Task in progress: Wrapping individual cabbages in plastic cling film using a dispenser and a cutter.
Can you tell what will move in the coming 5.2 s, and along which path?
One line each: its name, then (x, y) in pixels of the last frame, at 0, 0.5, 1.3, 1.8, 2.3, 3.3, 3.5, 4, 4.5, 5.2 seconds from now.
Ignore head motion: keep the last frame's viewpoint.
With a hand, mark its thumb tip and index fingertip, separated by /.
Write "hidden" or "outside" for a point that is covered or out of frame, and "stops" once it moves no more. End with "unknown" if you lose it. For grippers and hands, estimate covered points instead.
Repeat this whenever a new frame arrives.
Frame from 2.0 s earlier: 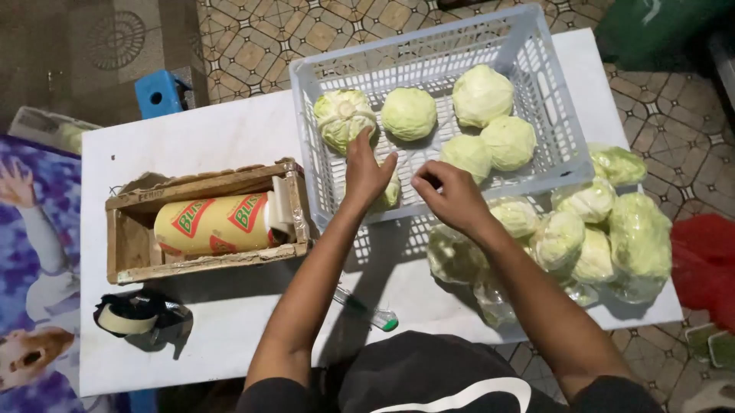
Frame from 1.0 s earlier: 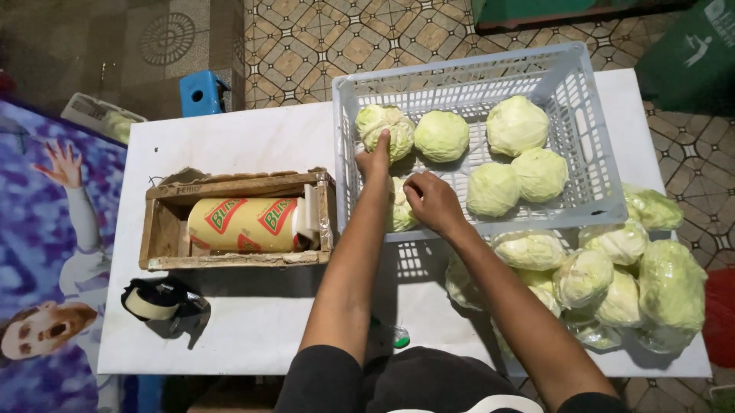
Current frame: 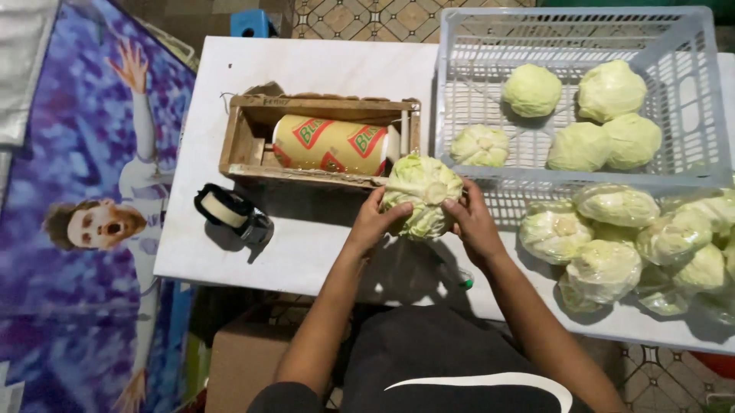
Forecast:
pale green cabbage: (421, 197) (331, 228) (314, 228) (314, 228) (314, 228) (314, 228) (314, 228) (314, 228) (320, 228) (327, 218)
yellow Bliss cling film roll: (331, 146) (331, 146) (331, 146) (331, 146) (320, 142) (304, 143) (287, 142) (281, 140) (290, 138) (290, 138)
left hand: (418, 205)/(402, 188) (330, 232)/(322, 228) outside/(41, 354) unknown
right hand: (447, 199)/(454, 177) (346, 224)/(363, 217) (369, 179)/(376, 162) (373, 177)/(376, 176) (356, 167)/(353, 164) (359, 160)/(355, 159) (351, 154)/(350, 155) (324, 151)/(316, 150) (327, 266)/(318, 217) (347, 238)/(341, 206)

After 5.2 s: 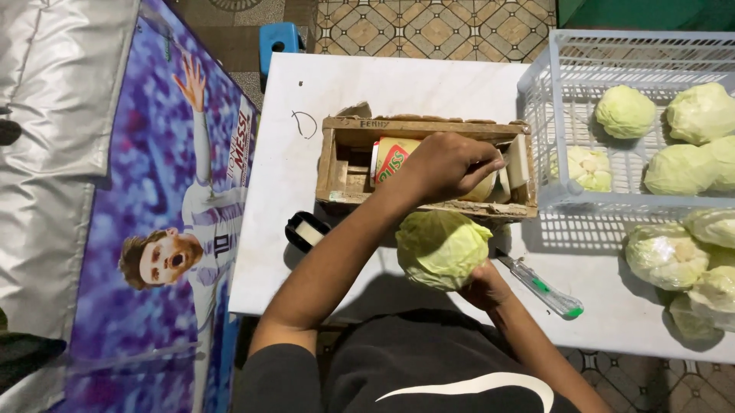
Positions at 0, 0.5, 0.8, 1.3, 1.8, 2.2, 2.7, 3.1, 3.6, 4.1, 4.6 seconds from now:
pale green cabbage: (442, 248) (439, 222) (440, 208) (440, 202) (439, 201) (440, 189) (438, 194) (437, 202) (435, 209) (433, 221) (432, 219)
left hand: (500, 164)/(492, 167) (500, 156)/(489, 163) (503, 140)/(493, 147) (507, 119)/(507, 121) (516, 106)/(513, 111) (501, 210)/(493, 209) (468, 271)/(466, 267) (443, 284)/(452, 269) (428, 291)/(431, 291) (414, 220)/(422, 230) (416, 239)/(413, 222)
right hand: (471, 270)/(450, 234) (466, 221)/(451, 210) (471, 202)/(448, 200) (472, 190)/(445, 198) (473, 184)/(440, 194) (487, 176)/(449, 180) (468, 189)/(441, 197) (454, 208)/(450, 194) (447, 223)/(455, 194) (441, 255)/(459, 197) (457, 264)/(475, 202)

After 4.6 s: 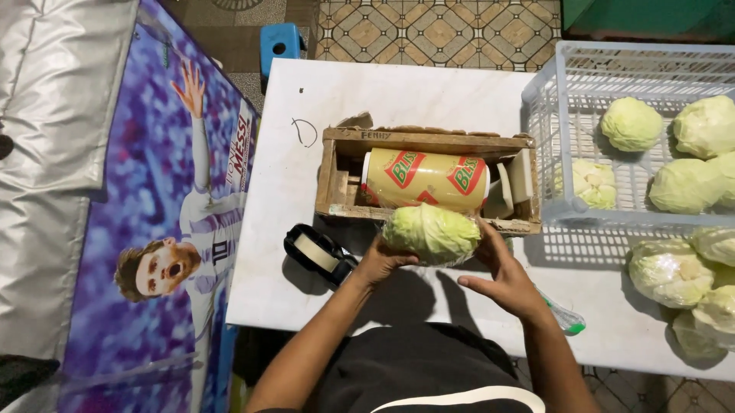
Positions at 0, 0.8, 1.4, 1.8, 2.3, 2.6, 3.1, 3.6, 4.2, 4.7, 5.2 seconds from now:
pale green cabbage: (432, 234) (441, 251) (435, 254) (442, 257) (443, 256) (443, 267) (446, 265) (434, 272) (426, 277) stops
clear and green box cutter: (559, 314) (559, 314) (559, 314) (559, 314) (559, 314) (559, 314) (559, 314) (559, 314) (529, 287) (572, 271) (420, 222)
left hand: (415, 253)/(412, 235) (419, 265)/(426, 217) (374, 243)/(403, 237) (430, 278)/(426, 247) (426, 289)/(426, 237) (428, 298)/(431, 242) (393, 285)/(398, 249) (420, 271)/(427, 263) (412, 267)/(424, 270) (410, 267)/(424, 271) (408, 269)/(424, 276)
right hand: (457, 281)/(476, 217) (482, 240)/(447, 243) (451, 278)/(453, 232) (454, 291)/(469, 224) (495, 276)/(445, 268) (484, 247)/(442, 267) (477, 270)/(450, 225) (461, 282)/(454, 237) (530, 308)/(539, 287) (564, 287)/(566, 268) (430, 226)/(417, 213)

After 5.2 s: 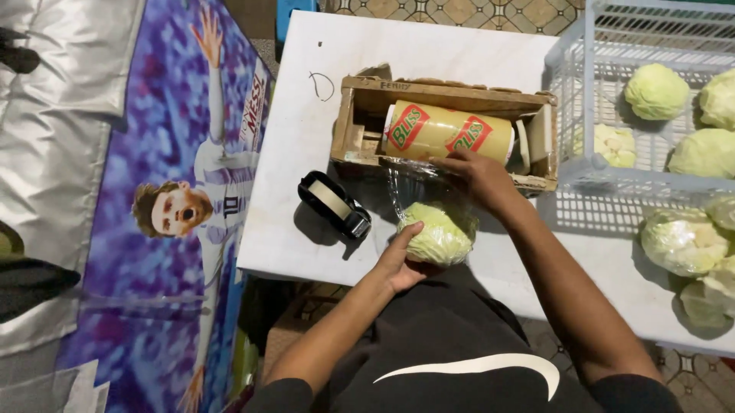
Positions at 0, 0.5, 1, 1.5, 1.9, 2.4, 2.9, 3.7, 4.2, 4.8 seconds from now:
pale green cabbage: (435, 234) (431, 232) (400, 255) (434, 233) (467, 234) (478, 242) (481, 245) (482, 247) (480, 249) (487, 235)
clear and green box cutter: (442, 163) (512, 180) (599, 210) (536, 253) (562, 263) stops
left hand: (423, 221)/(437, 233) (415, 227)/(425, 229) (383, 253)/(397, 245) (421, 249)/(417, 218) (472, 265)/(442, 205) (476, 211)/(472, 200) (452, 178)/(453, 187) (438, 212)/(444, 215) (460, 208)/(452, 208) (435, 207)/(426, 200)
right hand: (448, 180)/(436, 166) (532, 188)/(515, 173) (603, 226)/(585, 203) (537, 261)/(550, 231) (511, 256)/(480, 223) (487, 263)/(484, 227) (508, 271)/(491, 218) (512, 274)/(492, 221) (496, 274)/(498, 216) (512, 257)/(505, 209)

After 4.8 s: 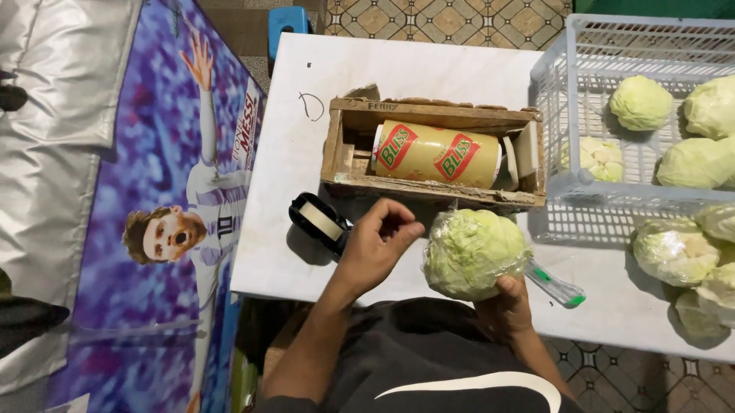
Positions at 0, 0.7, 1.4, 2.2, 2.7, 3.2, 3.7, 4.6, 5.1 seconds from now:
pale green cabbage: (475, 254) (479, 253) (481, 251) (483, 255) (474, 264) (466, 273) (476, 268) (495, 253) (495, 254)
left hand: (421, 229)/(413, 221) (412, 238)/(416, 244) (440, 252)/(437, 249) (436, 260)/(442, 256) (411, 236)/(412, 237) (438, 238)/(435, 236) (412, 206)/(419, 209) (319, 395)/(315, 397) unknown
right hand: (500, 276)/(492, 226) (501, 275)/(499, 230) (499, 273)/(497, 228) (514, 273)/(492, 234) (493, 288)/(486, 241) (482, 302)/(480, 248) (497, 296)/(487, 238) (524, 276)/(510, 226) (527, 280)/(507, 230)

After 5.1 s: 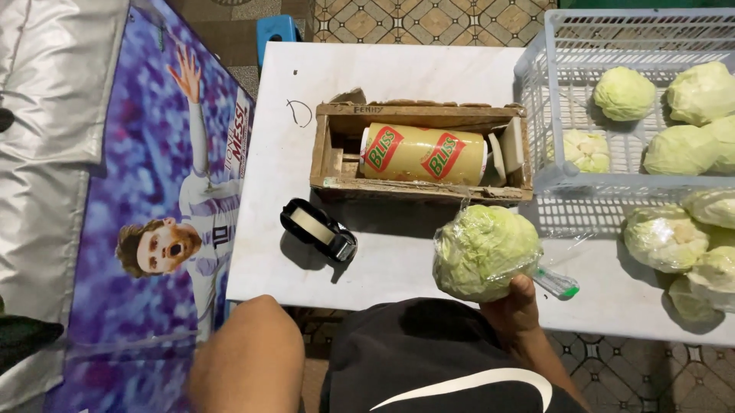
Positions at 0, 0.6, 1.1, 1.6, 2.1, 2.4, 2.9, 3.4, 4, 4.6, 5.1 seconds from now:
pale green cabbage: (487, 252) (481, 257) (476, 259) (474, 261) (461, 261) (462, 264) (460, 261) (463, 257) (459, 257) (479, 262) (455, 280)
right hand: (519, 276)/(498, 228) (507, 283)/(482, 234) (500, 288)/(485, 230) (497, 283)/(477, 228) (489, 283)/(465, 231) (487, 281)/(460, 233) (495, 272)/(460, 240) (497, 266)/(464, 234) (489, 272)/(463, 234) (466, 299)/(512, 246) (521, 252)/(471, 236)

